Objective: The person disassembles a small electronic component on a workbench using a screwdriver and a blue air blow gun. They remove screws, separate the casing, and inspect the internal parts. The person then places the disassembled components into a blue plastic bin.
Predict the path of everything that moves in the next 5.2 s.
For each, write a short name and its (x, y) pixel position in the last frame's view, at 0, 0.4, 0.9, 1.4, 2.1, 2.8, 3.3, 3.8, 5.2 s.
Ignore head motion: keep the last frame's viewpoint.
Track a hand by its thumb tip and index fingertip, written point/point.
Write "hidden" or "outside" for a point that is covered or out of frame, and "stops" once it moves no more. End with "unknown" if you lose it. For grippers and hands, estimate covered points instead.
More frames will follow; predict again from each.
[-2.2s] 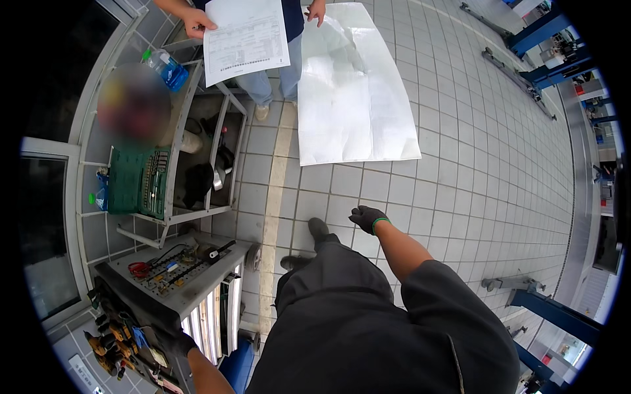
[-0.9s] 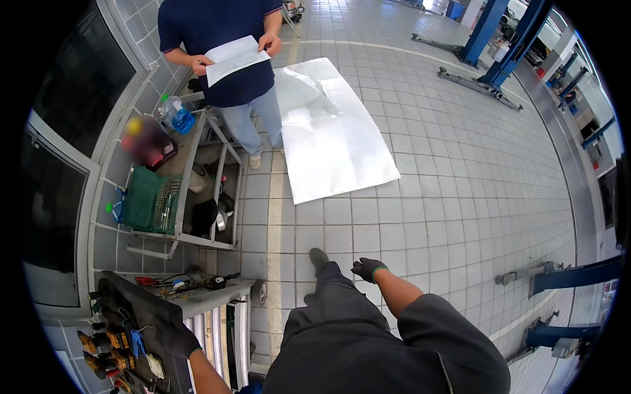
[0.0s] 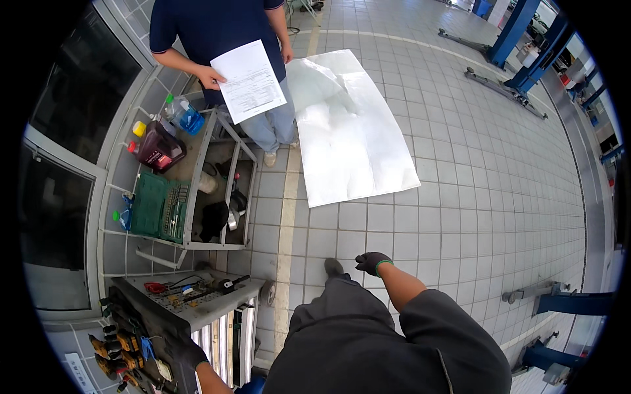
black-handled socket screwdriver: (359, 259) (362, 235) (365, 236) (287, 280) (130, 342) (144, 376) (150, 387) (145, 387) (180, 203)
left hand: (179, 332)/(163, 330) (180, 331)/(164, 331) (183, 324)/(166, 333) (184, 327)/(168, 330) (169, 372)/(161, 373) (170, 372)/(168, 371) (169, 372)/(169, 371) (169, 371)/(168, 372) (168, 297)/(169, 292)
right hand: (356, 267)/(361, 263) (359, 242)/(365, 237) (361, 243)/(363, 237) (327, 211)/(332, 215) (102, 318)/(116, 328) (131, 372)/(141, 374) (148, 387)/(148, 389) (142, 390)/(150, 389) (177, 160)/(172, 172)

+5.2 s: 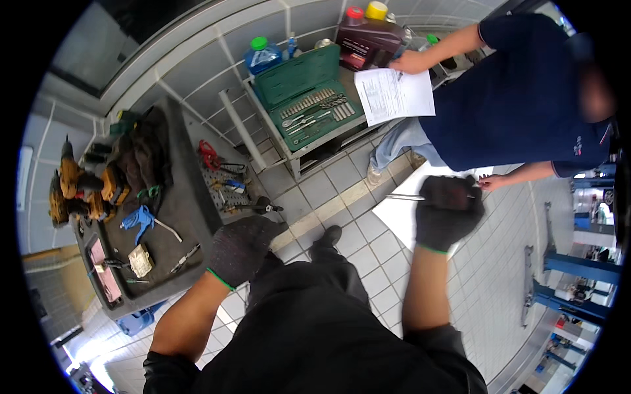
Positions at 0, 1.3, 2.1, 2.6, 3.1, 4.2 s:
black-handled socket screwdriver: (422, 198) (437, 187) (422, 153) (413, 157) (404, 161) hidden
left hand: (270, 236)/(273, 229) (332, 92)/(326, 91) (286, 121)/(280, 119) (288, 123)/(282, 124) (281, 129)/(273, 133) (304, 106)/(303, 108)
right hand: (476, 183)/(467, 188) (449, 162)/(440, 164) (409, 141)/(407, 133) (402, 150)/(401, 143) (397, 155)/(397, 147) (404, 171)/(407, 163)

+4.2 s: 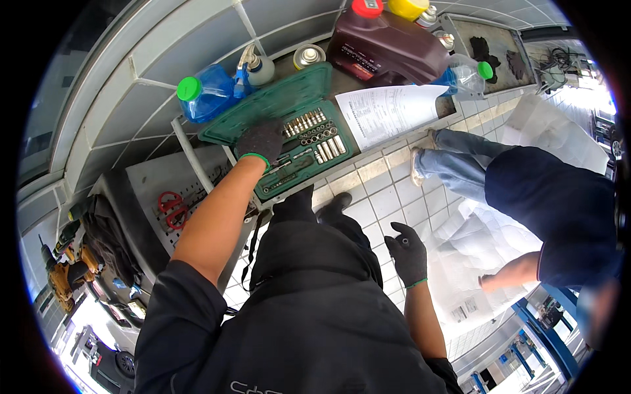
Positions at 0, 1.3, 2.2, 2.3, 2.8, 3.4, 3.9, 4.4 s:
black-handled socket screwdriver: hidden hidden (417, 267) (416, 265) (321, 330) (200, 378) (154, 345) (120, 310)
small chrome bit socket: hidden hidden hidden hidden (271, 328) (183, 372) (151, 345) (124, 311)
left hand: (278, 132)/(278, 129) (276, 129)/(265, 129) (268, 180)/(261, 166) (271, 192)/(264, 175) (259, 320)/(254, 310) (178, 378)/(175, 369) (159, 348)/(152, 336) (156, 320)/(144, 311)
right hand: (386, 240)/(393, 227) (412, 272)/(418, 260) (423, 256)/(422, 241) (428, 255)/(423, 238) (366, 340)/(352, 319) (220, 379)/(210, 371) (151, 349)/(147, 343) (112, 310)/(112, 303)

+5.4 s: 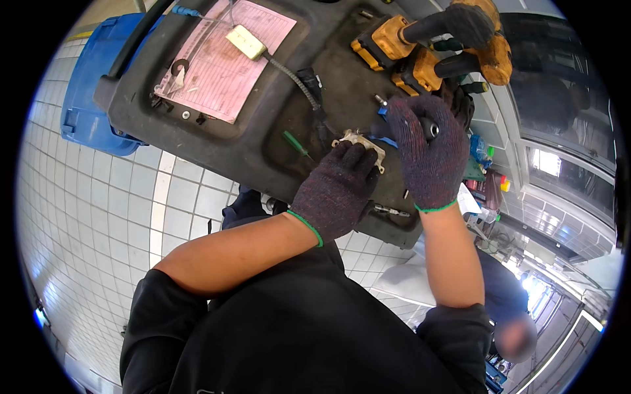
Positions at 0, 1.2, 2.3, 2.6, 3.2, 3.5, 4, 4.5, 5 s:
black-handled socket screwdriver: (419, 132) hidden (390, 143) (386, 141) (379, 138) (384, 138) (393, 139) hidden hidden
left hand: (367, 202)/(374, 171) (373, 190)/(381, 162) (372, 198)/(376, 170) (373, 198)/(372, 174) (369, 196)/(378, 165) (371, 198)/(378, 166) (370, 195)/(377, 168) (370, 198)/(379, 173) (377, 144)/(379, 112)
right hand: (399, 112)/(404, 107) (250, 169)/(251, 156) (440, 136)/(422, 121) (427, 141)/(414, 119) (412, 137)/(400, 127) (387, 132)/(384, 118) (406, 139)/(407, 126) (403, 147)/(401, 129) (395, 136)/(388, 121)

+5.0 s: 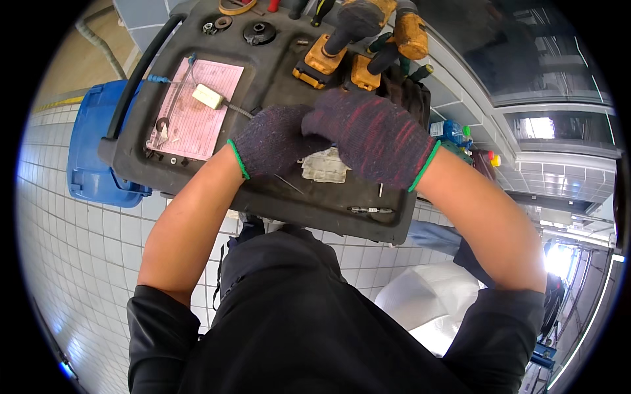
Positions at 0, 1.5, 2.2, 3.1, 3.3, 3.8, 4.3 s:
left hand: (325, 149)/(323, 123) (331, 146)/(327, 122) (322, 144)/(320, 121) (316, 150)/(308, 126) (308, 143)/(306, 129) (308, 151)/(308, 145) (305, 152)/(315, 143)
right hand: (329, 137)/(321, 127) (329, 140)/(338, 120) (330, 134)/(333, 120) (325, 138)/(327, 122) (338, 131)/(337, 121) (350, 156)/(336, 133) (367, 150)/(367, 125)

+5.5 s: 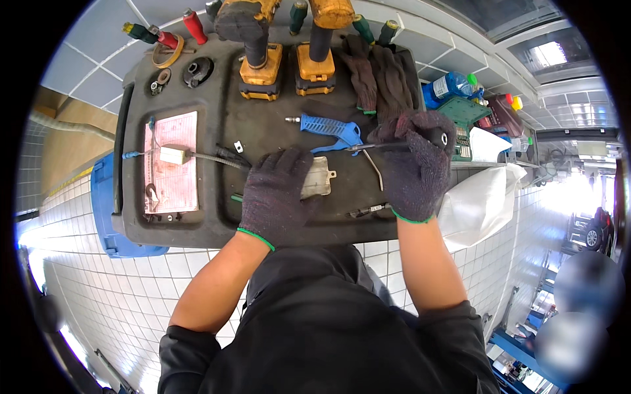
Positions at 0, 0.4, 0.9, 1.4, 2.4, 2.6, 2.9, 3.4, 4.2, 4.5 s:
black-handled socket screwdriver: (396, 146) (348, 152) (354, 151) (341, 160) (336, 152) (340, 153) (335, 158) stops
small chrome bit socket: (353, 149) (327, 155) (328, 152) (328, 160) (318, 158) (322, 157) (325, 159) hidden hidden hidden
right hand: (412, 139)/(410, 123) (391, 137)/(376, 123) (383, 153)/(376, 133) (384, 154)/(369, 153) (332, 120)/(335, 125) (341, 137)/(352, 129) (358, 159)/(345, 147) (340, 162)/(348, 143) (343, 158)/(343, 139) (357, 150)/(353, 137)

